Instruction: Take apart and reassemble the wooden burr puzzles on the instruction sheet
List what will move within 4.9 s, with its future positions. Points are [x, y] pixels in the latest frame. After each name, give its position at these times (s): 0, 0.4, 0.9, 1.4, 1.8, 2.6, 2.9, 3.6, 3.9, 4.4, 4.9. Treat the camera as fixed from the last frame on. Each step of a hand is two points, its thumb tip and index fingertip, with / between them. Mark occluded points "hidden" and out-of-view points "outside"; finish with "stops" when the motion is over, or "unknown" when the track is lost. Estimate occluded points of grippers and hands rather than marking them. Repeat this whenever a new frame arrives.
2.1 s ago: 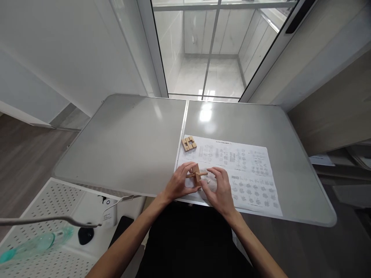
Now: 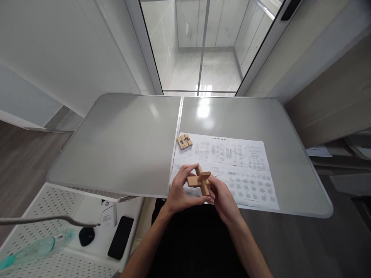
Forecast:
flat reddish notched wooden slat: [202, 181] [198, 184] [198, 186] [200, 188] [199, 189] [199, 187] [199, 186] [197, 186] [197, 186] [198, 186] [203, 190]
flat wooden slat with closed slot: [205, 176] [203, 179] [203, 182] [198, 185] [197, 185] [196, 183] [195, 180] [194, 181] [195, 180] [195, 181] [205, 182]
left hand: [211, 199]/[201, 166] [205, 200]/[198, 168] [204, 203]/[197, 169] [203, 204]/[203, 169] [203, 207]/[203, 171] [203, 203]/[202, 173] [200, 187]/[202, 180] [198, 186]/[201, 180] [198, 186]/[201, 180] [199, 188]/[201, 180] [212, 209]/[212, 175]
right hand: [209, 174]/[212, 191] [205, 186]/[198, 187] [204, 190]/[198, 188] [208, 188]/[203, 186] [208, 189]/[203, 187] [210, 187]/[202, 184] [210, 186]/[203, 184] [209, 186]/[202, 184] [210, 187]/[203, 184] [208, 187]/[202, 184] [213, 188]/[207, 187]

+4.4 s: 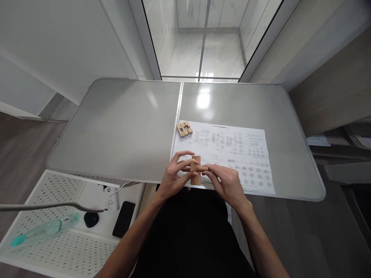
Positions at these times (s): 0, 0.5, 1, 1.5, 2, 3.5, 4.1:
flat reddish notched wooden slat: [196, 171] [201, 175] [202, 175] [199, 175] [198, 172] [177, 139] [178, 138]
flat wooden slat with side notch: [197, 169] [201, 170] [200, 172] [196, 171] [193, 174] [203, 162] [204, 161]
flat wooden slat with closed slot: [194, 167] [203, 167] [203, 168] [200, 168] [199, 168] [206, 162] [206, 161]
left hand: [198, 172]/[200, 165] [209, 191]/[211, 160] [208, 194]/[205, 156] [206, 195]/[201, 157] [203, 192]/[199, 152] [184, 145]/[174, 129] [184, 145]/[175, 129]
right hand: [206, 172]/[200, 169] [211, 173]/[205, 172] [211, 174]/[206, 172] [208, 174]/[202, 173] [208, 176]/[200, 176] [214, 166]/[208, 170] [215, 165]/[209, 169]

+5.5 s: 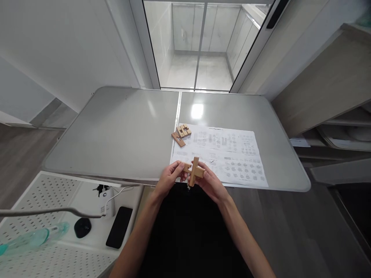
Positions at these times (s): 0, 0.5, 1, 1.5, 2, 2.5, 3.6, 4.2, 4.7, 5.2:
flat wooden slat with side notch: [192, 171] [191, 168] [174, 151] [172, 145] stops
flat wooden slat with closed slot: [194, 171] [201, 172] [196, 159] [179, 152] [173, 154] [169, 149] stops
left hand: [185, 164]/[187, 171] [182, 161]/[184, 168] [168, 146]/[169, 152] [171, 137]/[169, 142] [167, 137]/[167, 139] [164, 137]/[164, 138] stops
right hand: [203, 171]/[193, 163] [204, 167]/[200, 165] [197, 155]/[194, 155] [181, 151]/[178, 149] [173, 152]/[171, 147] [184, 148]/[180, 144] [207, 149]/[203, 149] [207, 150]/[204, 150] [206, 148]/[203, 148] [206, 146]/[202, 147]

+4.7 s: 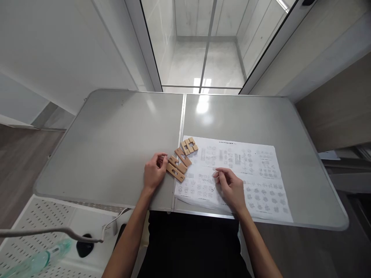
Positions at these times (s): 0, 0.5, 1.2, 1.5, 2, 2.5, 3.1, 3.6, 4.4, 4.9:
notched square wooden bar: [185, 148] [185, 148] [185, 148] [185, 148] [185, 148] [185, 148] [185, 148] hidden hidden [203, 167]
notched square wooden bar: [190, 146] [190, 146] [190, 146] [190, 146] [190, 146] [190, 146] [190, 146] [191, 148] [212, 165] [209, 163]
notched square wooden bar: [194, 144] [194, 144] [194, 144] [194, 144] [194, 144] [194, 144] [194, 144] [195, 145] [216, 162] [216, 162]
left hand: [167, 158]/[167, 157] [167, 158]/[167, 157] [168, 158]/[169, 157] [169, 158]/[169, 157] [169, 158]/[169, 157] [169, 159]/[169, 158] [180, 153]/[178, 149] [198, 153]/[197, 139] [221, 172]/[221, 156] [211, 178]/[210, 157]

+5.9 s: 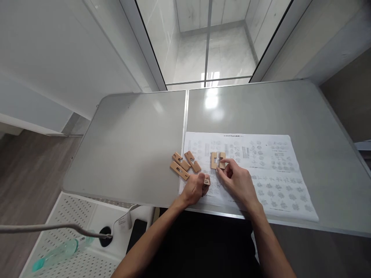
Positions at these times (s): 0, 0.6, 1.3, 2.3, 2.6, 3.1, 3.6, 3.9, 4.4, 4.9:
notched square wooden bar: [206, 181] [203, 173] [201, 169] [207, 170] [207, 174] [207, 171] [206, 168] [205, 166] [207, 169] [213, 170]
notched square wooden bar: [222, 160] [220, 170] [217, 169] [213, 182] [214, 178] [218, 173] [222, 171] [228, 170] [219, 171] [218, 173]
left hand: [201, 171]/[205, 190] [209, 177]/[208, 161] [207, 171]/[207, 164] [209, 175]/[210, 163] [211, 178]/[211, 172] [209, 175]/[211, 177] [210, 175]/[209, 164] [208, 173]/[208, 160] [206, 170]/[210, 166] [211, 176]/[213, 167]
right hand: [218, 169]/[220, 165] [220, 182]/[221, 175] [216, 179]/[214, 172] [215, 189]/[211, 187] [215, 185]/[213, 182] [219, 180]/[227, 184] [220, 178]/[224, 174] [221, 176]/[228, 173] [219, 178]/[220, 176] [216, 178]/[222, 167]

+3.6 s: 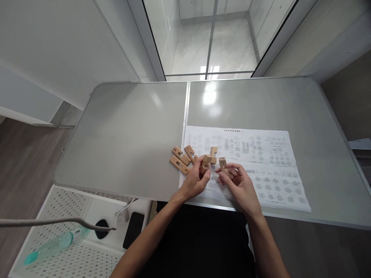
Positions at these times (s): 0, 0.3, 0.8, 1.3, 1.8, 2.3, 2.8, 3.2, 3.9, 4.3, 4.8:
notched square wooden bar: [206, 163] [206, 161] [207, 164] [213, 165] [213, 165] [212, 165] [213, 166] [213, 165] [213, 168] [215, 169] [216, 166]
left hand: [211, 170]/[210, 158] [209, 167]/[208, 155] [206, 165]/[210, 161] [212, 171]/[214, 162] [211, 171]/[214, 164] [210, 169]/[214, 166] [214, 174]/[214, 166] [215, 175]/[214, 168] [216, 177]/[215, 171] [217, 179]/[216, 171] [219, 176]/[217, 167]
right hand: [222, 172]/[225, 169] [223, 170]/[229, 168] [221, 172]/[221, 170] [217, 172]/[223, 162] [218, 173]/[221, 162] [217, 173]/[216, 163] [218, 171]/[216, 163] [218, 171]/[216, 163] [221, 171]/[216, 168] [222, 172]/[217, 170] [224, 170]/[221, 166]

